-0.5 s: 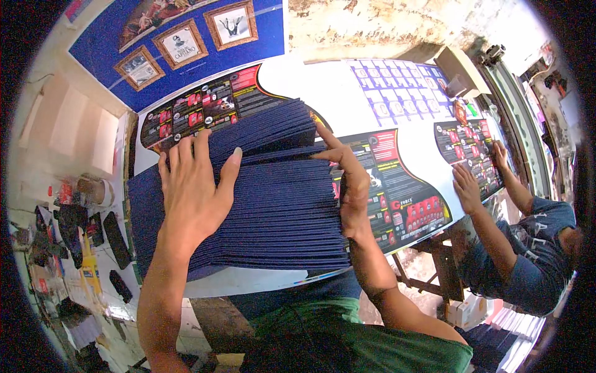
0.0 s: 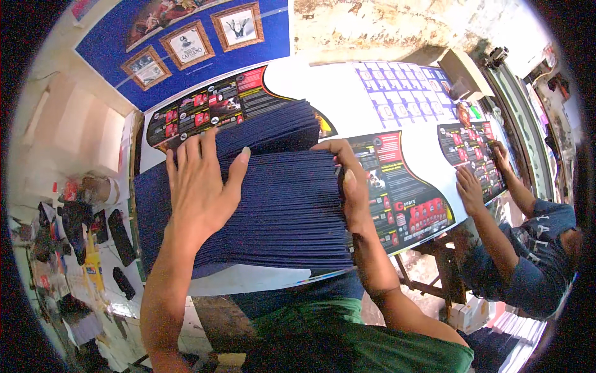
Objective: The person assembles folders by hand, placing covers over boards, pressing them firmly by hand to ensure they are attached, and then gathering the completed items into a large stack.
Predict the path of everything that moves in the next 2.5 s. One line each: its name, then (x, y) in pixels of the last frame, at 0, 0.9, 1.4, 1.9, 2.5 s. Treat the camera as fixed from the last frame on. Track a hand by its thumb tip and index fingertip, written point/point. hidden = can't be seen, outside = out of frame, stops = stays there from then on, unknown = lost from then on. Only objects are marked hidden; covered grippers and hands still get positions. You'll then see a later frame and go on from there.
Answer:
large stack of navy folders: (253, 207) (249, 211) (247, 225) (247, 201) (232, 205)
small stack of navy folders: (261, 131) (233, 129) stops
left hand: (239, 155)/(208, 126) (244, 161)/(204, 122) (246, 277)/(237, 178) (248, 247)/(233, 148) (174, 265)/(159, 174)
right hand: (339, 175)/(320, 148) (324, 173)/(312, 152) (350, 290)/(356, 184) (323, 242)/(336, 151) (320, 239)/(332, 154)

